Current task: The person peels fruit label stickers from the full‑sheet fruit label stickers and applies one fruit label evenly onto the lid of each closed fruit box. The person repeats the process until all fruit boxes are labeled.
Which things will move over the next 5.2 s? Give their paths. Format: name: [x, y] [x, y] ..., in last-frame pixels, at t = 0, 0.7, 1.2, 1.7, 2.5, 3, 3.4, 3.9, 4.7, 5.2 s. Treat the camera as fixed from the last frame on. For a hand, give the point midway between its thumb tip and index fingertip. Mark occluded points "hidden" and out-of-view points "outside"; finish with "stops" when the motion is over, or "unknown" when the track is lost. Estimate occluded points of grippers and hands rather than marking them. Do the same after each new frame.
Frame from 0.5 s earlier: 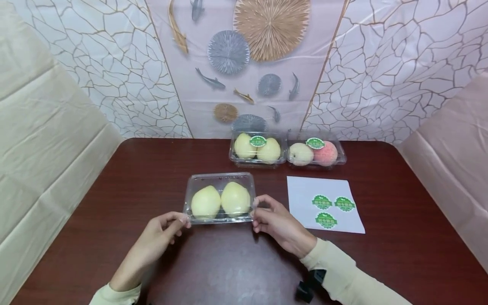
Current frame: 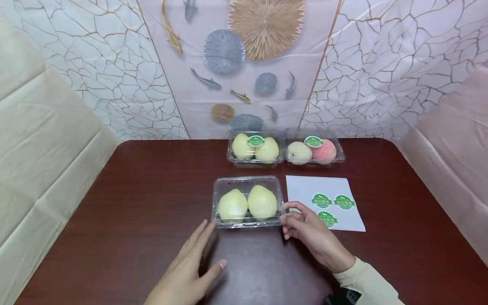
clear plastic box with two yellow pears: [248, 202] [259, 190] stops
white sticker backing sheet: [324, 202] [324, 202] [321, 201] [330, 198] [290, 215] [284, 220] [298, 227] [303, 241] [295, 236] [321, 208]
round green fruit label sticker: [321, 201] [321, 201] [321, 201] [325, 192] [280, 210] [271, 223] [279, 231] [284, 240] [272, 236] [265, 227]
left hand: [227, 236] [250, 241] [254, 236] [254, 230] [280, 229] [278, 231] [284, 236] [288, 244] [271, 237] [260, 228]
right hand: [285, 214] [330, 206] [350, 213] [342, 203] [300, 224] [287, 233] [289, 237] [290, 245] [303, 243] [352, 204]

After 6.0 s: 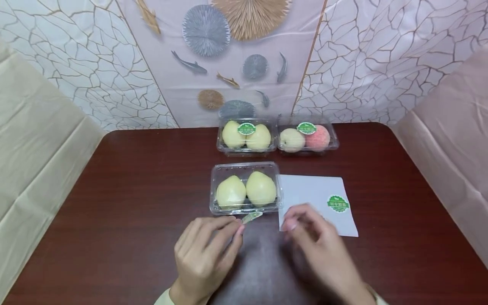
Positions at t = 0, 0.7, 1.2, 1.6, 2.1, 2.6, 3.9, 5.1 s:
round green fruit label sticker: [251, 218] [258, 221] [255, 221] [252, 200] [245, 179] stops
left hand: [246, 224] [246, 218] [247, 222] [245, 199] [243, 181] [244, 178] [236, 170] [265, 257]
right hand: [293, 215] [268, 229] [270, 220] [268, 199] [258, 177] [257, 174] [264, 171] [347, 214]

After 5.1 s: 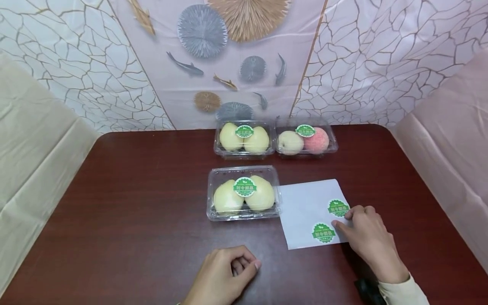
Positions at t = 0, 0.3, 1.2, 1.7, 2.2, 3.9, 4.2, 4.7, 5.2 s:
white sticker backing sheet: [315, 213] [316, 214] [333, 201] [293, 226] [273, 229] hidden [340, 218] stops
left hand: [263, 264] [266, 266] [267, 262] [254, 237] [245, 234] [239, 196] [241, 192] [241, 192] [232, 190]
right hand: [346, 218] [348, 216] [349, 196] [317, 224] [300, 219] unknown

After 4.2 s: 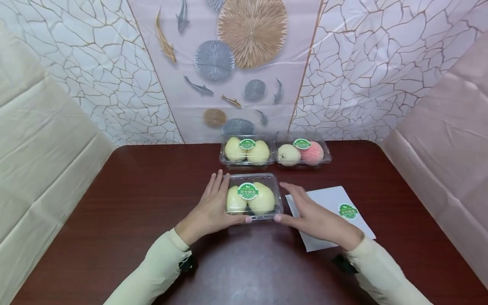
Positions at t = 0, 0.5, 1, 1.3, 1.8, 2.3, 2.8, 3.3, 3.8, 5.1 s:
clear plastic box with two yellow pears: [251, 197] [249, 196] [242, 195] [228, 192] [203, 185] [190, 175] [186, 170] [190, 159] [195, 153] [196, 151]
round green fruit label sticker: [248, 191] [247, 191] [239, 189] [223, 187] [201, 179] [187, 170] [185, 164] [189, 153] [194, 146] [195, 145]
left hand: [244, 194] [245, 194] [236, 193] [221, 192] [197, 187] [179, 180] [169, 184] [172, 172] [176, 162] [186, 151]
right hand: [284, 197] [269, 194] [261, 194] [245, 191] [228, 188] [215, 187] [212, 180] [214, 168] [218, 166] [329, 144]

